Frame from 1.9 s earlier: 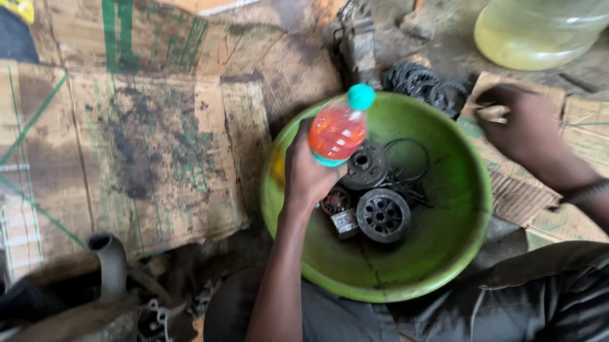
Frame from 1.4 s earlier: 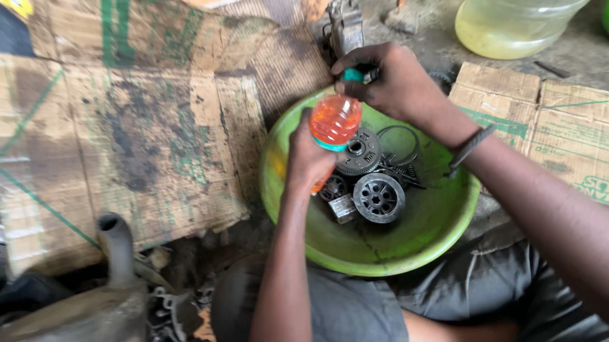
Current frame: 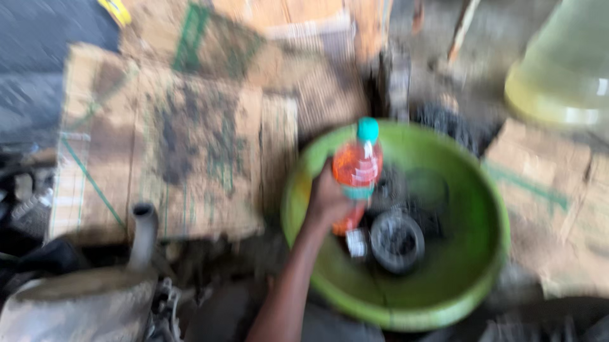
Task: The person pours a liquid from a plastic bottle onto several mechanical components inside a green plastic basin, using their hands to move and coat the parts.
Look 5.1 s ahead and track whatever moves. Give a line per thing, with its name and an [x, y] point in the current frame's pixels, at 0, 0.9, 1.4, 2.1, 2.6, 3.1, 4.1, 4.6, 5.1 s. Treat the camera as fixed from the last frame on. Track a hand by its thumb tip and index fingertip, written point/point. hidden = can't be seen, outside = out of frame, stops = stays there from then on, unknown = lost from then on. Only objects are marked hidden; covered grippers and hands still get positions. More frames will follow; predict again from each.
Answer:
plastic bottle of orange liquid with teal cap: [356, 179] [307, 159] [332, 160] [233, 135] [251, 176] [248, 183] [244, 176] [253, 174] [258, 173]
round spoked metal clutch hub: [397, 240] [397, 240] [397, 240] [356, 220] [366, 220] [352, 217] [351, 213] [349, 217] [350, 220]
left hand: [337, 189]/[320, 144] [324, 184]/[309, 139] [318, 183]/[318, 199] [195, 128]/[215, 118] [232, 167]/[244, 158] [268, 173]/[249, 173] [272, 175]/[239, 161] [279, 171]/[247, 156] [285, 171]/[256, 154]
right hand: [348, 163]/[340, 129] [339, 202]/[327, 147] [334, 150]/[342, 122] [340, 247]/[347, 205] [352, 218]/[345, 202] [345, 186]/[340, 189] [341, 231]/[342, 198] [340, 233]/[336, 211] [339, 237]/[328, 233]

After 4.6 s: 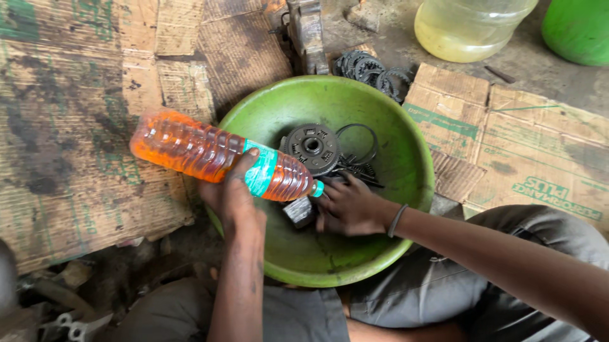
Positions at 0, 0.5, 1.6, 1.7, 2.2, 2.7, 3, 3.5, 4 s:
plastic bottle of orange liquid with teal cap: [225, 159] [231, 157] [246, 149] [247, 149] [250, 147] [248, 147] [245, 142] [241, 136] [238, 135]
left hand: [256, 154]/[216, 138] [262, 153]/[227, 135] [279, 150]/[238, 127] [279, 150]/[237, 129] [284, 150]/[242, 126] [283, 150]/[242, 127] [283, 147]/[240, 123] [282, 144]/[241, 119] [284, 144]/[235, 120]
right hand: [327, 219]/[322, 196] [328, 224]/[315, 221] [337, 168]/[329, 170] [341, 168]/[335, 171] [323, 178]/[320, 183] [331, 176]/[322, 171] [322, 182]/[310, 197] [326, 188]/[325, 188] [322, 182]/[316, 184]

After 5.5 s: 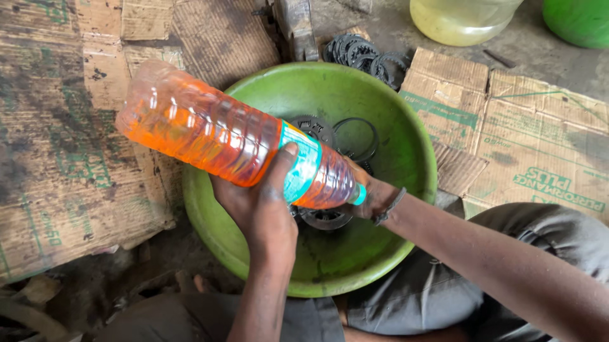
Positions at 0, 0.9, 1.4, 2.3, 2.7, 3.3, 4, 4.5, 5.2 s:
plastic bottle of orange liquid with teal cap: [243, 143] [237, 112] [232, 112] [207, 105] [221, 104] [221, 99] [206, 116] [209, 117] [211, 115]
left hand: [290, 152]/[232, 125] [297, 134]/[230, 108] [288, 134]/[214, 107] [277, 131]/[221, 111] [289, 132]/[226, 111] [287, 129]/[227, 107] [276, 139]/[223, 116] [270, 138]/[220, 117] [268, 131]/[207, 112]
right hand: [327, 152]/[302, 155] [336, 132]/[297, 140] [315, 155]/[290, 164] [310, 170]/[289, 184] [306, 194]/[303, 181] [314, 179]/[303, 185] [318, 205]/[308, 182] [317, 191]/[306, 175] [309, 181]/[306, 188]

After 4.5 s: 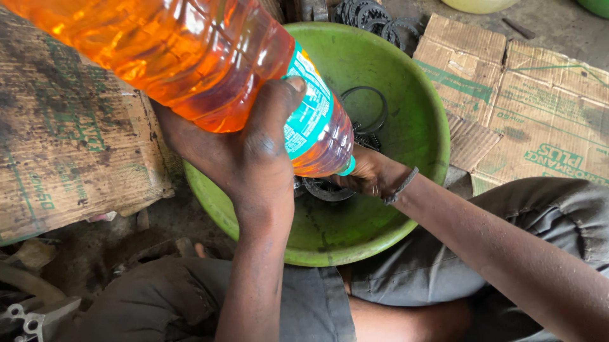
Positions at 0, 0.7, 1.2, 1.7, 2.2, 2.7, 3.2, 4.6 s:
plastic bottle of orange liquid with teal cap: [209, 59] [212, 60] [158, 49] [177, 41] [165, 59] [164, 62] [159, 62] [168, 62]
round spoked metal clutch hub: [330, 180] [329, 179] [333, 176] [334, 178] [335, 175] [336, 184] [344, 187] [337, 197]
left hand: [283, 90]/[223, 61] [279, 84]/[207, 57] [257, 79]/[192, 52] [265, 73]/[188, 44] [236, 87]/[187, 64] [243, 92]/[184, 63] [238, 87]/[177, 61] [247, 91]/[180, 54]
right hand: [324, 166]/[313, 149] [315, 155]/[312, 163] [318, 169]/[312, 163] [317, 150]/[304, 163] [313, 189]/[314, 153] [314, 176]/[315, 149] [321, 170]/[329, 154] [315, 189]/[309, 169]

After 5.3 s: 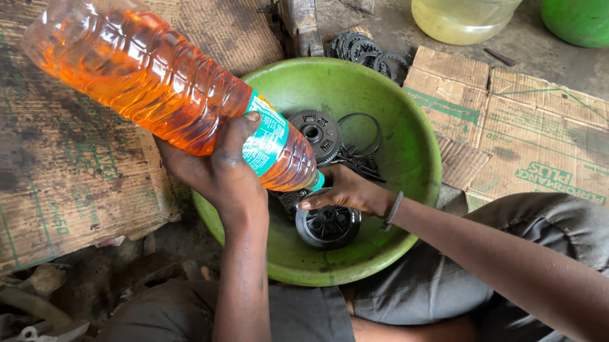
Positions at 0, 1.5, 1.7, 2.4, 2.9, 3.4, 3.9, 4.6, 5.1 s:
plastic bottle of orange liquid with teal cap: [181, 100] [183, 101] [186, 98] [179, 102] [188, 100] [190, 102] [195, 100] [217, 106] [224, 105]
left hand: [246, 120]/[186, 90] [245, 120]/[182, 83] [247, 119]/[188, 88] [241, 121]/[182, 92] [247, 121]/[193, 90] [251, 117]/[196, 90] [256, 122]/[202, 88] [274, 128]/[222, 93] [283, 131]/[233, 97]
right hand: [304, 208]/[296, 189] [323, 204]/[318, 198] [308, 226]/[302, 193] [325, 195]/[312, 192] [317, 210]/[303, 185] [328, 192]/[313, 182] [350, 234]/[314, 201] [359, 231]/[321, 203] [347, 199]/[332, 193]

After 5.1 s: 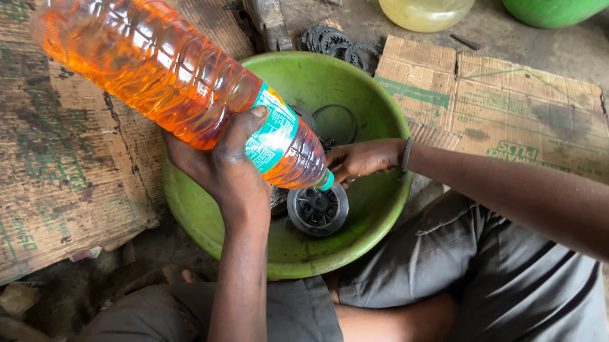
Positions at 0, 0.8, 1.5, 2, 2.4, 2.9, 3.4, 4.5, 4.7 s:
plastic bottle of orange liquid with teal cap: [190, 90] [210, 124] [161, 138] [171, 135] [174, 130] [175, 129] [167, 122] [143, 113] [144, 110]
round spoked metal clutch hub: [318, 206] [334, 201] [332, 193] [335, 201] [336, 200] [338, 204] [343, 200] [304, 212] [315, 203]
left hand: [254, 114]/[199, 83] [246, 132]/[205, 105] [193, 136]/[149, 119] [206, 141]/[165, 119] [214, 137]/[167, 112] [218, 136]/[170, 105] [213, 132]/[168, 106] [200, 126]/[145, 100] [203, 121]/[142, 98]
right hand: [330, 188]/[315, 183] [325, 228]/[306, 179] [322, 221]/[307, 187] [312, 196]/[312, 184] [315, 227]/[311, 188] [315, 227]/[315, 184] [313, 187]/[318, 180] [319, 195]/[307, 186] [315, 196]/[313, 179]

